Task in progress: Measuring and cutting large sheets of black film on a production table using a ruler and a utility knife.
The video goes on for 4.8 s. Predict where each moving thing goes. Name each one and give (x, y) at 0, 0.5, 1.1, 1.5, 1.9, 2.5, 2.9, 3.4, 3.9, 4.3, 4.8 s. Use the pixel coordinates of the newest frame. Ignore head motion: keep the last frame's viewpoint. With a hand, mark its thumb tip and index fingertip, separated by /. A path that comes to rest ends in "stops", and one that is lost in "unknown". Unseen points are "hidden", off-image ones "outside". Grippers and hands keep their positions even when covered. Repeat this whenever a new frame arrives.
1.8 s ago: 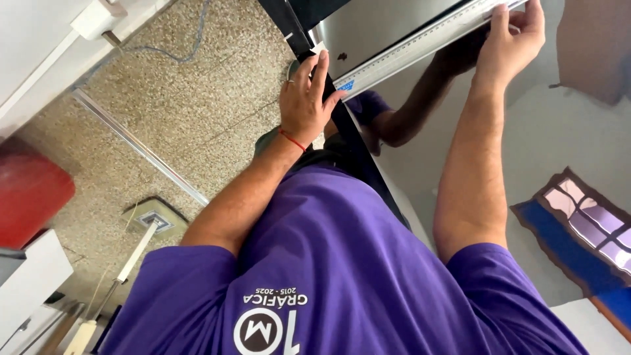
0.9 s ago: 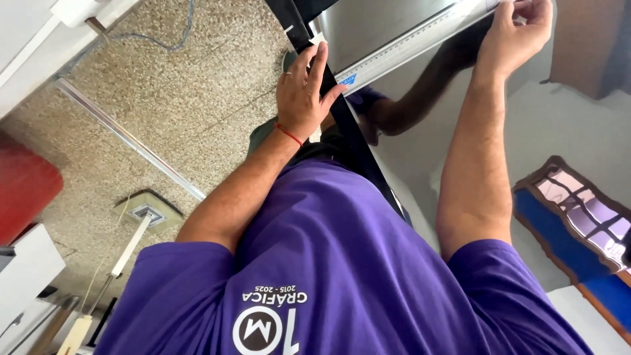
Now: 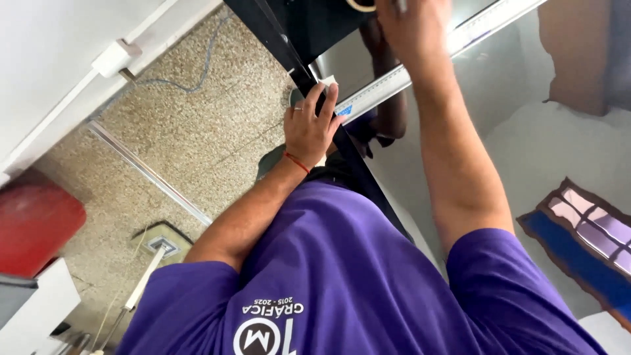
silver metal ruler: (456, 41) (453, 32) (479, 21) (479, 21) (479, 21) (479, 21) (479, 21) (479, 21) (479, 21) (488, 12) outside
orange ballpoint pen: hidden hidden (487, 136) (520, 108) (566, 61) (543, 54) (480, 85) (460, 149) (516, 46) (481, 15) outside
small piece of masking tape: hidden hidden hidden (520, 91) (566, 35) (516, 23) (431, 98) (401, 155) outside outside outside
small piece of masking tape: (327, 81) (334, 81) (460, 94) hidden hidden hidden (440, 52) (404, 108) outside outside hidden
left hand: (345, 114)/(335, 86) (344, 113)/(343, 88) (451, 133)/(457, 77) (500, 96)/(530, 29) (528, 41)/outside (499, 38)/outside (424, 103)/(452, 36) (394, 150)/(415, 94) outside outside outside

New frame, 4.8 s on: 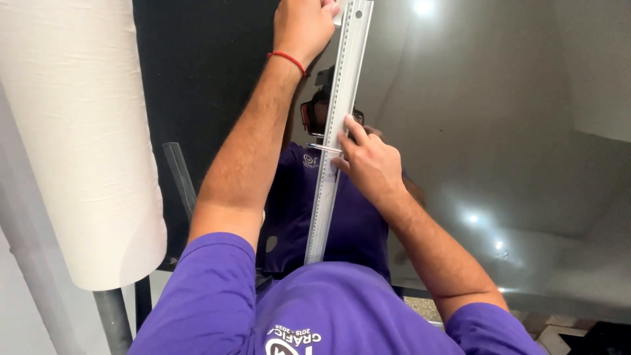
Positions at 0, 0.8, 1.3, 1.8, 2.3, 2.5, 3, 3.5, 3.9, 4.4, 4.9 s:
silver metal ruler: (338, 123) (336, 125) (335, 124) (336, 119) (342, 123) (343, 117) (343, 109) stops
orange ballpoint pen: (327, 149) (327, 151) (327, 150) (338, 148) outside outside outside outside outside outside outside
right hand: (336, 161)/(341, 135) (338, 162)/(341, 135) (337, 160)/(341, 133) (341, 159)/(344, 129) (482, 30)/outside outside outside outside outside outside outside

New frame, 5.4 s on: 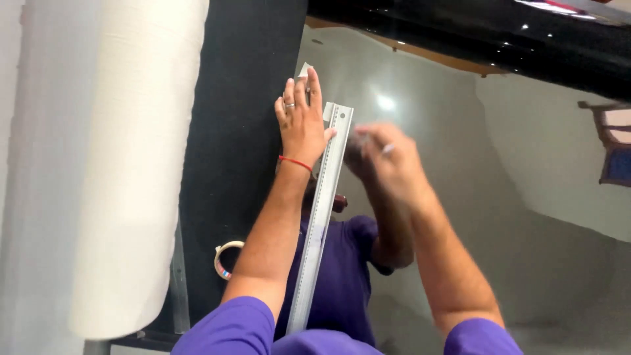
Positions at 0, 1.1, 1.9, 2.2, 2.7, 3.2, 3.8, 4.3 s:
silver metal ruler: (319, 217) (318, 232) (388, 278) (529, 307) (550, 308) (559, 321) (557, 320) (550, 315)
orange ballpoint pen: (385, 150) (324, 240) (410, 292) (548, 323) (556, 312) (554, 316) stops
small piece of masking tape: (305, 70) (276, 320) outside (433, 347) outside outside outside outside
left hand: (334, 134)/(313, 70) (311, 337)/(281, 313) outside/(344, 352) outside/(441, 354) outside outside outside outside
right hand: (368, 142)/(358, 138) (317, 260)/(325, 255) (385, 314)/(387, 298) (513, 337)/(520, 323) (540, 322)/(548, 324) (542, 326)/(544, 321) (548, 328)/(557, 333) (549, 326)/(551, 326)

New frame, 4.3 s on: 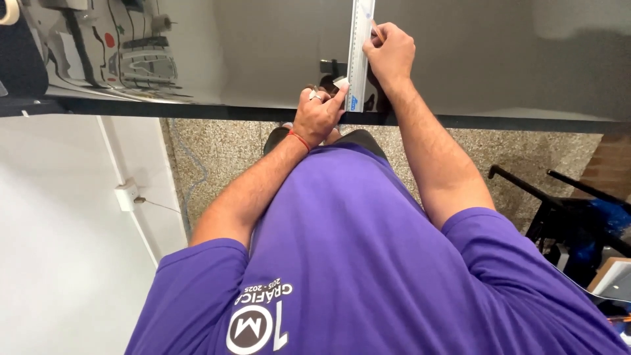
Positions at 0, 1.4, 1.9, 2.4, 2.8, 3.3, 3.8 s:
silver metal ruler: (363, 20) outside outside outside outside outside outside
orange ballpoint pen: (375, 27) outside outside outside outside outside outside
small piece of masking tape: (341, 82) outside outside outside outside outside outside
left hand: (341, 104)/(346, 85) outside outside outside outside outside outside
right hand: (369, 39)/(371, 38) outside outside outside outside outside outside

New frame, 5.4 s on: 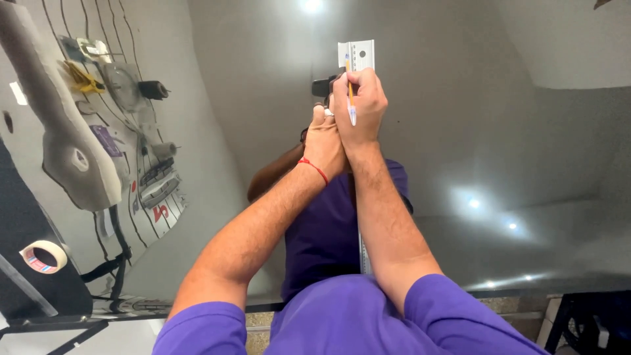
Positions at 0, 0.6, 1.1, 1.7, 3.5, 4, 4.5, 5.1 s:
silver metal ruler: (362, 57) (367, 165) (366, 195) outside hidden hidden hidden outside
orange ballpoint pen: (350, 94) (380, 178) (382, 200) outside hidden hidden hidden hidden
left hand: (360, 128)/(356, 114) (356, 173)/(344, 126) (301, 294)/(318, 283) (386, 307)/(396, 304) (553, 265)/(549, 263) (560, 267)/(560, 262) (556, 266)/(556, 262) (563, 265)/(574, 258)
right hand: (348, 77)/(350, 82) (353, 191)/(376, 180) (359, 208)/(383, 195) outside unknown

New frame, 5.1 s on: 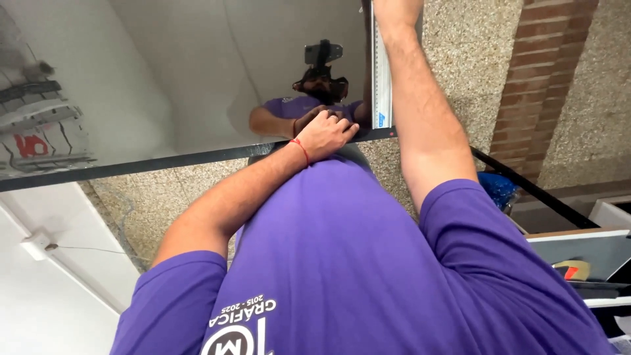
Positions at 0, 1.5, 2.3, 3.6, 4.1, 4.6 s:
silver metal ruler: (381, 51) (376, 33) outside outside outside outside
orange ballpoint pen: hidden outside (381, 35) (378, 31) stops
left hand: (344, 134)/(355, 126) (344, 126)/(353, 121) outside outside unknown
right hand: (415, 53)/(452, 42) outside (388, 12)/(378, 9) (378, 8)/(376, 6) (375, 5)/(374, 10) (375, 9)/(374, 12)

